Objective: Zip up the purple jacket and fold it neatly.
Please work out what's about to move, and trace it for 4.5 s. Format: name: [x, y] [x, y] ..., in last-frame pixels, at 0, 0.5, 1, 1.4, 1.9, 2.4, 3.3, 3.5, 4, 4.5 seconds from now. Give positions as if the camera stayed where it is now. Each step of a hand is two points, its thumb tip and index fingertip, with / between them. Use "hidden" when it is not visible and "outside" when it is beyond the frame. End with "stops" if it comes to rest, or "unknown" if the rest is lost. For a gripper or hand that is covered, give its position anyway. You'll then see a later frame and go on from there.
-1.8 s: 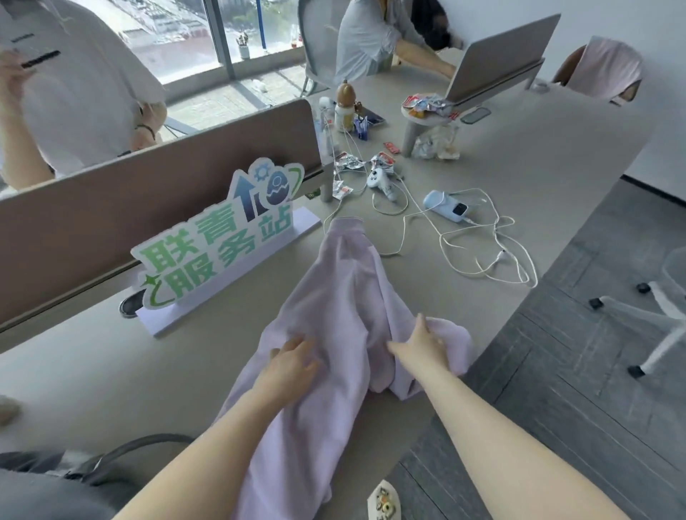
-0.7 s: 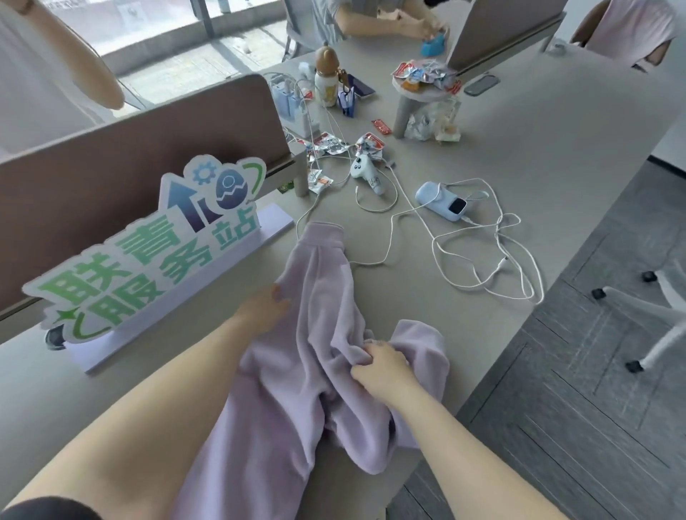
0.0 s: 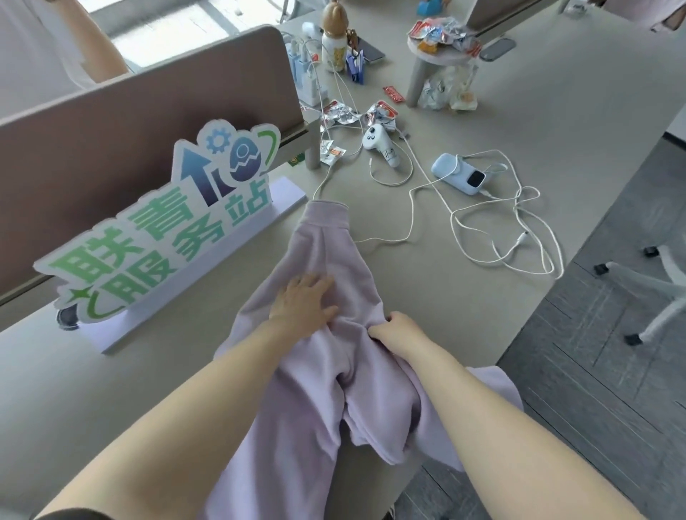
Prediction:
purple jacket: [327, 359] [329, 359] [335, 364] [328, 371] [335, 374] [332, 374] [336, 354] [336, 352] [323, 375] [329, 394]
left hand: [334, 306]/[329, 272] [328, 294]/[319, 277] [339, 301]/[320, 280] [338, 303]/[321, 279] [336, 305]/[324, 284] [328, 329]/[322, 297] [287, 290]/[277, 289] [294, 287]/[277, 283] [277, 366]/[257, 373] [255, 438]/[239, 417]
right hand: [369, 332]/[377, 332] [383, 350]/[380, 342] [441, 405]/[444, 398] [461, 436]/[460, 432] [472, 407]/[471, 406] [451, 360]/[448, 368] [420, 318]/[426, 317] [397, 318]/[409, 289] [340, 385]/[331, 353] [358, 423]/[364, 379]

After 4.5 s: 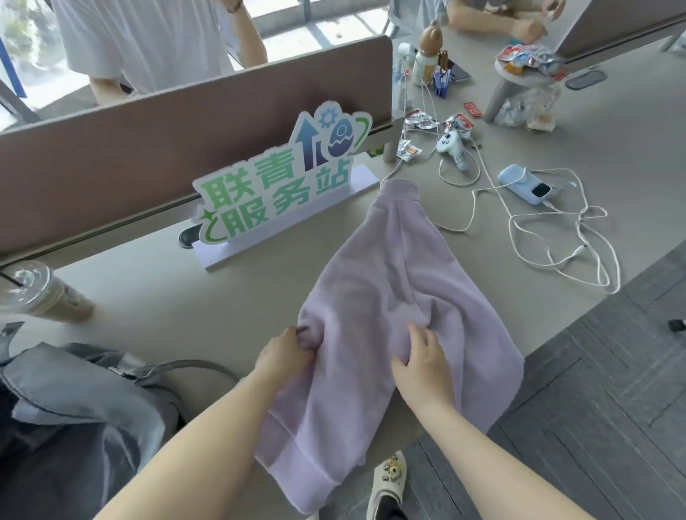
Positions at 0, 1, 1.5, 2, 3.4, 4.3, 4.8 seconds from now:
purple jacket: [375, 332] [382, 326] [357, 329] [348, 320] [355, 337] stops
left hand: [310, 352]/[298, 337] [317, 383]/[307, 370] [258, 289]/[274, 292] [215, 298]/[222, 297] [211, 360]/[215, 332] [220, 316]/[226, 311] [198, 337]/[200, 328]
right hand: [396, 357]/[407, 326] [338, 327]/[326, 314] [289, 409]/[305, 374] [299, 415]/[306, 407] [293, 448]/[308, 408] [269, 447]/[286, 409] [287, 438]/[291, 442]

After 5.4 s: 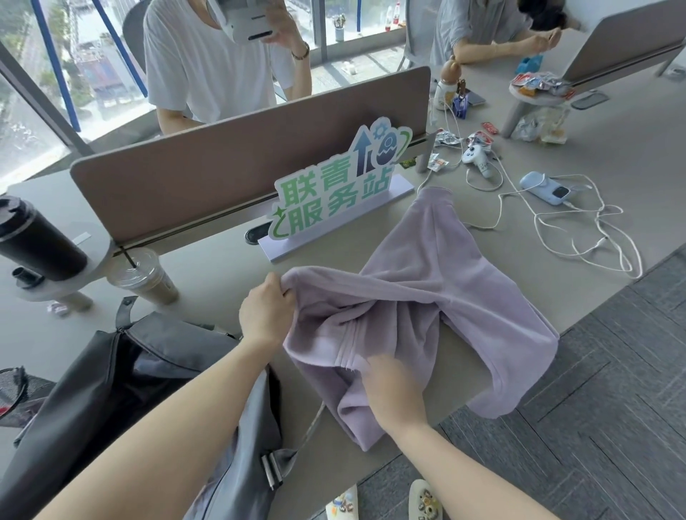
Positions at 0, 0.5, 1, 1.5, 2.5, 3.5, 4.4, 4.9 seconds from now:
purple jacket: [418, 300] [417, 303] [416, 304] [417, 303] [420, 319] [434, 328] [420, 321] [428, 320]
left hand: [280, 291]/[277, 293] [281, 276]/[282, 290] [294, 286]/[294, 279] [264, 268]/[277, 244] [309, 286]/[313, 273] [351, 396]/[347, 379] [379, 344]/[376, 325] [408, 337]/[395, 306]
right hand: [365, 372]/[366, 377] [340, 359]/[337, 349] [330, 422]/[350, 365] [422, 431]/[420, 396] [400, 436]/[404, 427] [426, 401]/[429, 376] [492, 321]/[496, 305] [508, 296]/[503, 295]

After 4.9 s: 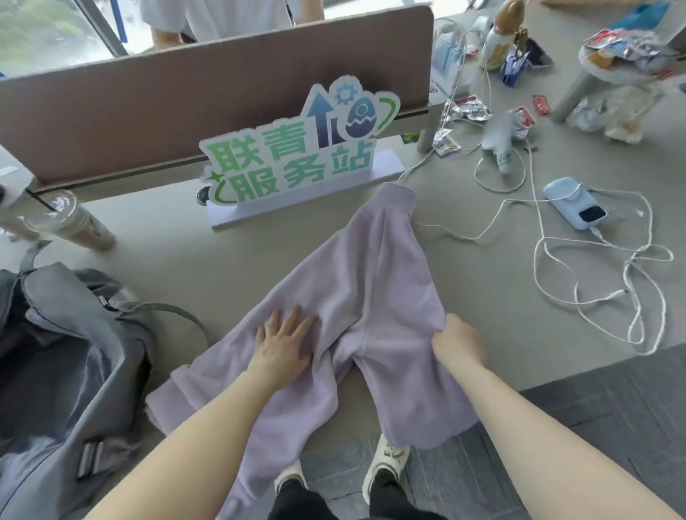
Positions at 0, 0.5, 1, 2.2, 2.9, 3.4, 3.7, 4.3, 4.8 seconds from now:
purple jacket: [343, 338] [353, 335] [353, 319] [372, 333] [350, 348] [310, 358] [308, 365] [327, 344] [327, 338]
left hand: [310, 352]/[312, 313] [324, 345]/[320, 314] [358, 341]/[362, 325] [411, 376]/[403, 361] [421, 359]/[411, 359] [356, 353]/[362, 350] [313, 389]/[306, 369] [252, 348]/[269, 348] [252, 348]/[249, 342]
right hand: [449, 336]/[448, 332] [395, 342]/[392, 328] [423, 336]/[425, 319] [493, 359]/[506, 372] [463, 396]/[458, 389] [366, 317]/[361, 320] [343, 327]/[323, 323] [392, 289]/[392, 284] [379, 296]/[381, 292]

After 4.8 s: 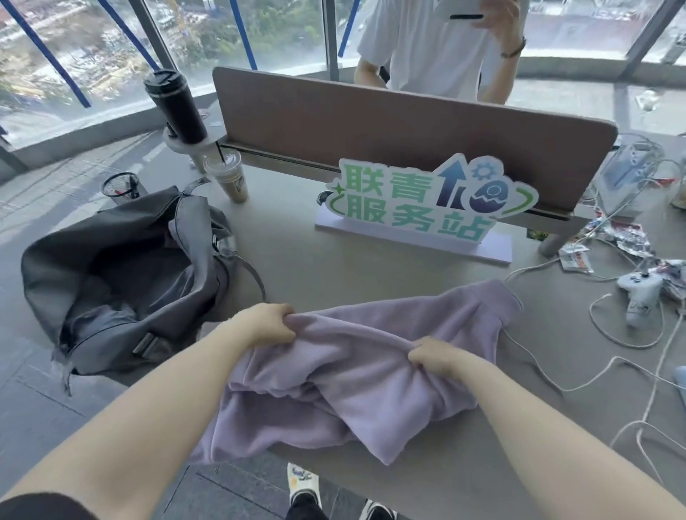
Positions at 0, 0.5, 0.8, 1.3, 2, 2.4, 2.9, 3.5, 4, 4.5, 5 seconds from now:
purple jacket: [348, 370] [332, 362] [322, 360] [323, 363] [329, 376] [346, 376] [343, 376] [323, 371] [315, 372] [316, 369] [338, 375]
left hand: [286, 338]/[287, 331] [265, 305]/[275, 301] [268, 337]/[265, 318] [292, 317]/[303, 300] [288, 387]/[312, 370] [311, 384]/[330, 341] [300, 368]/[312, 339] [258, 354]/[280, 350] [219, 365]/[260, 369] [237, 359]/[246, 355] [320, 346]/[333, 347]
right hand: [415, 363]/[419, 361] [407, 350]/[405, 354] [366, 349]/[366, 337] [339, 411]/[351, 387] [374, 457]/[375, 436] [440, 395]/[448, 377] [399, 390]/[395, 368] [291, 426]/[295, 396] [238, 407]/[280, 380] [191, 396]/[259, 375] [345, 426]/[350, 424]

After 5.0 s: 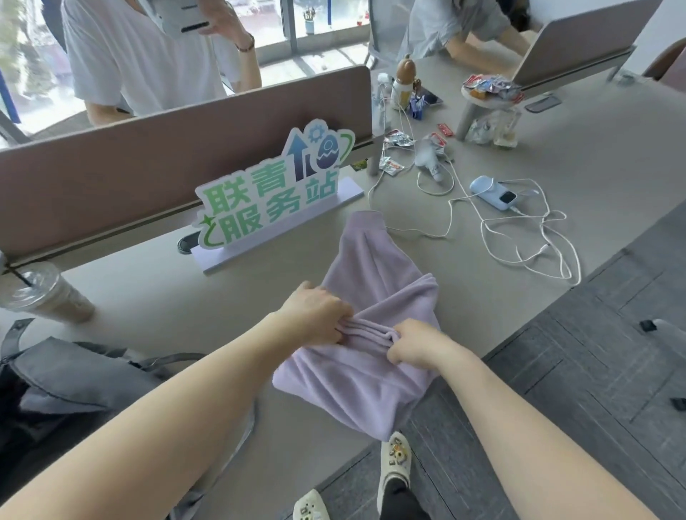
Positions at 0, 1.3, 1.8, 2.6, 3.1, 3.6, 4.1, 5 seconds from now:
purple jacket: [364, 332] [370, 315] [375, 310] [375, 308] [373, 309] [367, 319] [370, 301] [359, 302]
left hand: [334, 329]/[341, 322] [328, 315]/[338, 292] [332, 304]/[325, 286] [334, 304]/[329, 291] [311, 390]/[336, 325] [317, 350]/[333, 312] [333, 283]/[306, 277] [324, 270]/[297, 271]
right hand: [399, 356]/[403, 348] [402, 329]/[413, 334] [420, 291]/[424, 298] [420, 302]/[424, 299] [379, 377]/[386, 321] [414, 360]/[405, 338] [405, 243]/[413, 243] [356, 273]/[359, 249]

